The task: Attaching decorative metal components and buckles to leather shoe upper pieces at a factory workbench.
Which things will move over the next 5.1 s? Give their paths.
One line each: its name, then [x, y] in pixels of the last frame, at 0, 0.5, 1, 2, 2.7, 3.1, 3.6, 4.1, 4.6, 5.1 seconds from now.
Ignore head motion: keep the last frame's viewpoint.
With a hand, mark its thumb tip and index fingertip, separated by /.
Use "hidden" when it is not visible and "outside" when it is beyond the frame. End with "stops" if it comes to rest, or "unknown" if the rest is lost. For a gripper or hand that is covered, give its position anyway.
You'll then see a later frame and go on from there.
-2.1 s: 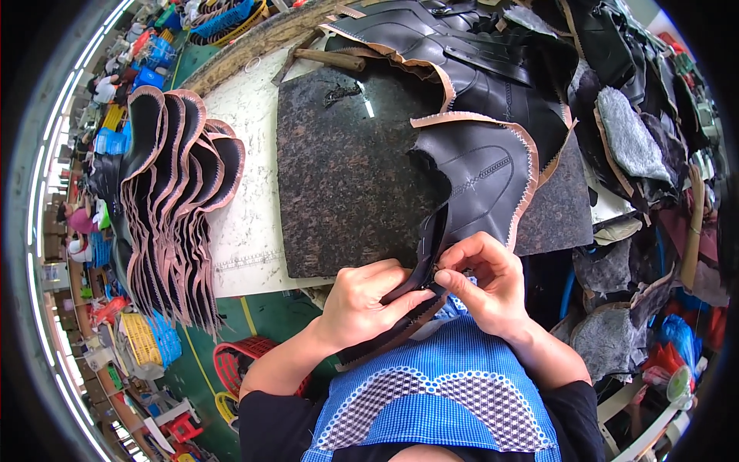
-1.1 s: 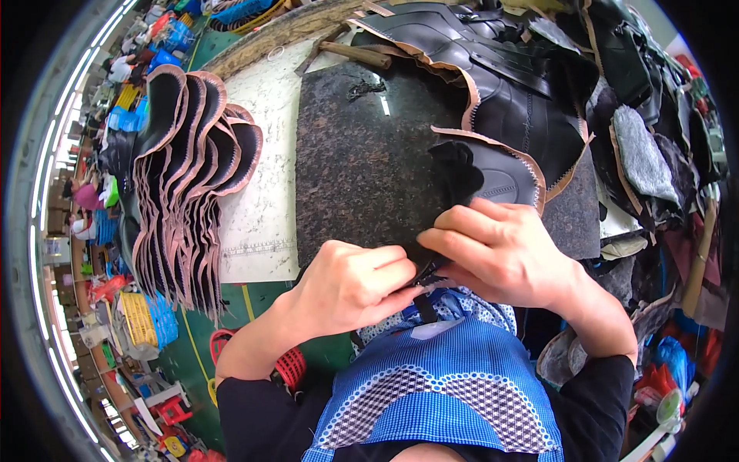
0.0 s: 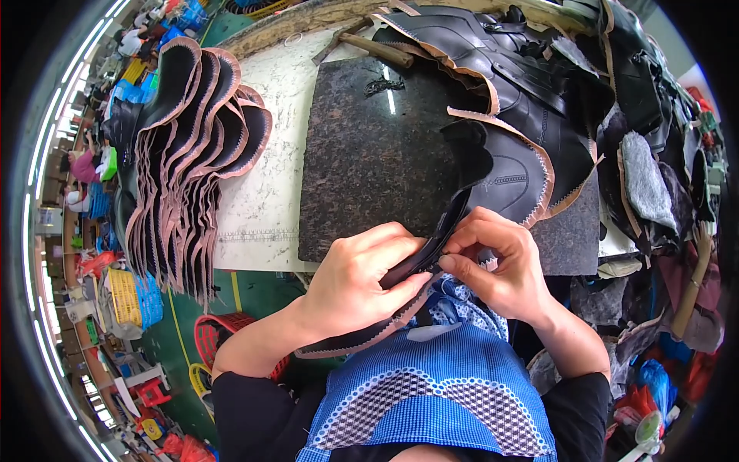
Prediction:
black leather shoe upper with tan trim: [445, 231] [461, 205] [437, 240] [446, 262] [443, 266] [430, 208] [404, 207] [407, 210] [403, 210] [395, 212]
left hand: [421, 274]/[423, 250] [418, 276]/[422, 250] [424, 275]/[426, 246] [425, 299]/[430, 273] [417, 263]/[425, 253] [409, 240]/[424, 220] [419, 271]/[425, 241] [410, 270]/[422, 243] stops
right hand: [449, 262]/[454, 253] [455, 264]/[454, 244] [465, 267]/[458, 247] [456, 282]/[456, 246] [476, 256]/[475, 252] [492, 262]/[493, 240] [444, 238]/[449, 228] [440, 239]/[449, 234] [432, 230]/[453, 231] [429, 234]/[438, 220]

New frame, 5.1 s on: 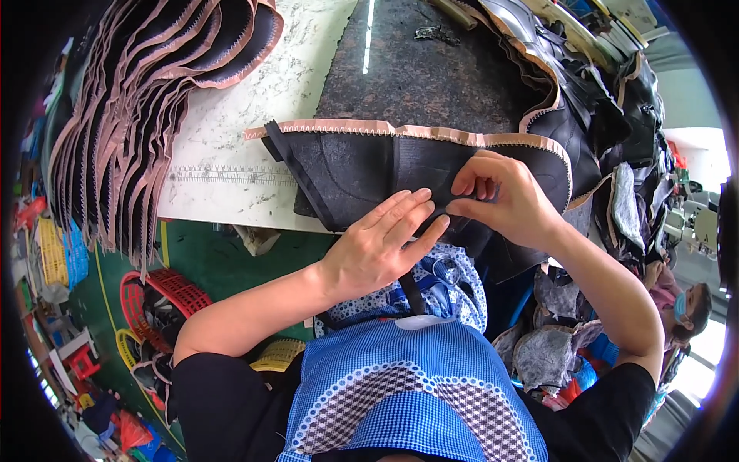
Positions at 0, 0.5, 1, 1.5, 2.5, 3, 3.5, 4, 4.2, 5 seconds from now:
black leather shoe upper with tan trim: [421, 173] [416, 173] [413, 166] [469, 194] hidden hidden hidden hidden hidden hidden
small metal ornament: hidden hidden hidden hidden hidden [481, 128] [512, 165] [533, 192] [536, 201] [532, 230]
left hand: [415, 244]/[445, 220] [415, 251]/[447, 222] [421, 258]/[449, 217] [446, 167]/[441, 158] [228, 67]/[242, 37] [474, 129]/[474, 130] [493, 157]/[502, 154] [522, 203]/[530, 179] [525, 212]/[535, 181] [509, 235]/[532, 230]
right hand: [456, 205]/[468, 193] [442, 198]/[461, 193] [440, 202]/[466, 186] [602, 137]/[594, 142] [470, 34]/[478, 37] [490, 135]/[497, 115] [521, 177]/[523, 160] [533, 200]/[545, 182] [549, 209]/[542, 179] [549, 223]/[537, 216]

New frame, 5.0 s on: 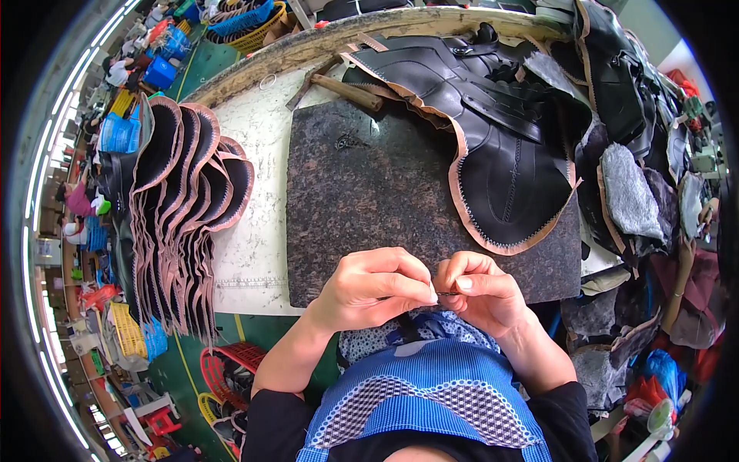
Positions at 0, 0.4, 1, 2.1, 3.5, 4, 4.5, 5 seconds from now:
black leather shoe upper with tan trim: [479, 115] [479, 115] [483, 115] [457, 280] [450, 292] [446, 297] [444, 296] [447, 306]
small metal ornament: [442, 293] [446, 273] [482, 189] [446, 304] [451, 311] [443, 313] [441, 313] hidden
left hand: [423, 302]/[433, 297] [442, 290]/[454, 256] [458, 113]/[477, 79] [437, 310]/[436, 289] [441, 327]/[433, 313] [438, 328]/[432, 312] [433, 325]/[426, 312] [418, 314]/[432, 300]
right hand: [465, 281]/[449, 278] [462, 277]/[459, 270] [490, 192]/[487, 190] [461, 308]/[457, 299] [456, 312]/[466, 300] [450, 315]/[452, 310] [452, 314]/[454, 303] [463, 311]/[472, 300]

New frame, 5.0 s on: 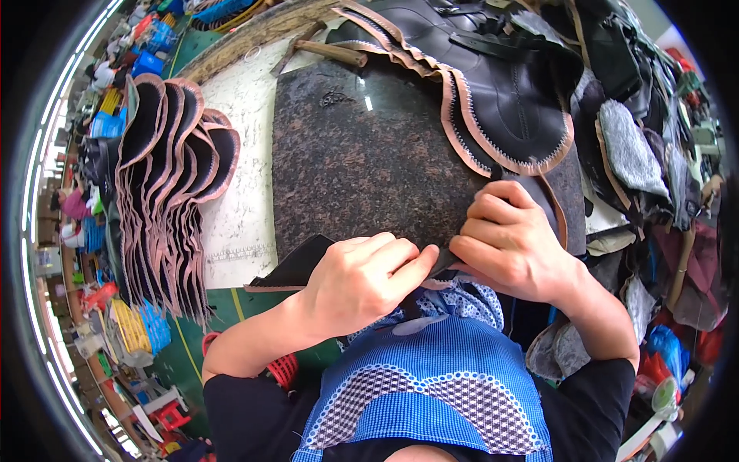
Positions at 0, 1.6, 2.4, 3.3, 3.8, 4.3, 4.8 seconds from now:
black leather shoe upper with tan trim: [445, 260] [430, 183] [405, 205] stops
left hand: [414, 272]/[429, 254] [404, 247]/[400, 243] [404, 262]/[413, 236] [406, 275]/[414, 240] [403, 274]/[416, 242] [410, 278]/[419, 241] [406, 273]/[419, 241]
right hand: [464, 265]/[472, 251] [472, 276]/[462, 247] [436, 225]/[447, 214] [432, 226]/[432, 217] [423, 219]/[438, 211] [426, 231]/[435, 212] [422, 220]/[441, 208]

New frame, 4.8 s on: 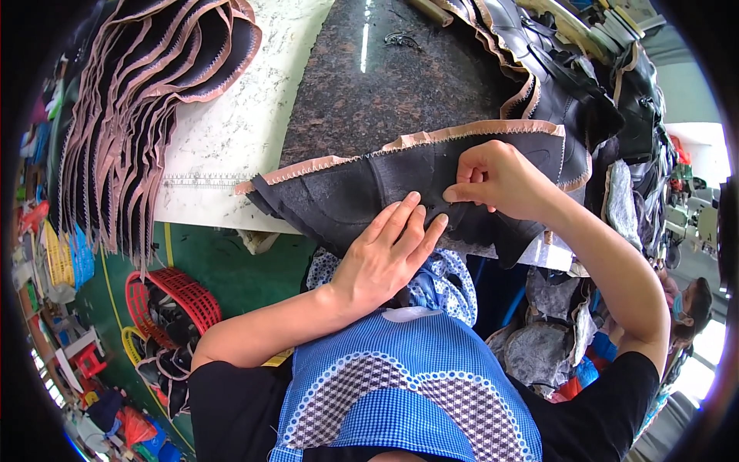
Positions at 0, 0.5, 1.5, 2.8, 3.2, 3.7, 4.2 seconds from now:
black leather shoe upper with tan trim: [421, 179] [412, 186] [453, 175] [94, 30] stops
small metal ornament: hidden hidden hidden [423, 102] [422, 173] [436, 223] [437, 235]
left hand: [412, 250]/[443, 220] [413, 253]/[447, 222] [422, 145]/[407, 149] [404, 101]/[411, 91] [401, 173]/[417, 164] [418, 225]/[429, 215] [419, 226]/[434, 216]
right hand: [452, 199]/[471, 193] [437, 203]/[454, 194] [608, 109]/[601, 120] [441, 97]/[424, 106] [449, 189]/[430, 182] [438, 250]/[435, 200] [446, 246]/[446, 207]

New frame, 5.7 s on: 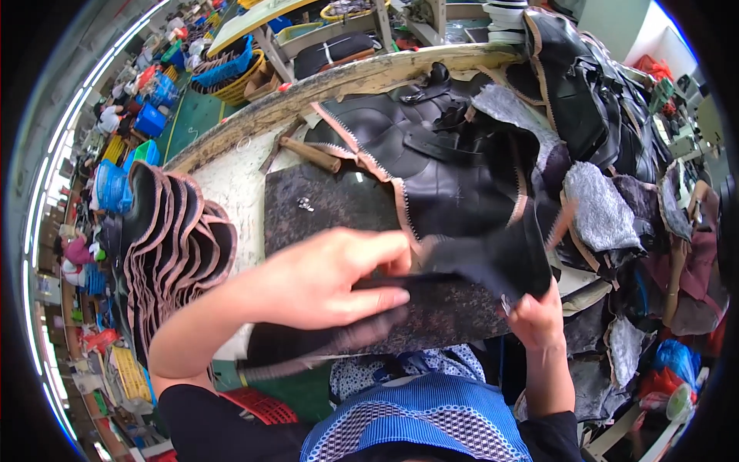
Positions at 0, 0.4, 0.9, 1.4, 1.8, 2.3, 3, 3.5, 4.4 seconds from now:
black leather shoe upper with tan trim: [445, 268] [383, 333] [357, 340] [357, 349] [355, 347] [363, 343] [364, 339] [359, 346] [370, 299]
small metal ornament: [506, 305] [501, 334] [372, 362] [371, 365] [367, 361] [372, 358] [375, 357] [359, 376] hidden
left hand: [401, 305]/[389, 280] [368, 373]/[391, 338] [356, 365]/[343, 351] [363, 376]/[337, 364] [363, 374]/[345, 367] [367, 371]/[353, 363] [370, 374]/[355, 364] [359, 382]/[348, 374] [358, 331]/[365, 314]
right hand: [520, 303]/[511, 297] [510, 336]/[511, 333] [387, 362]/[379, 356] [381, 363]/[376, 356] [378, 358]/[378, 342] [379, 350]/[384, 338] [378, 353]/[382, 351] [375, 362]/[353, 334] [430, 345]/[424, 325]

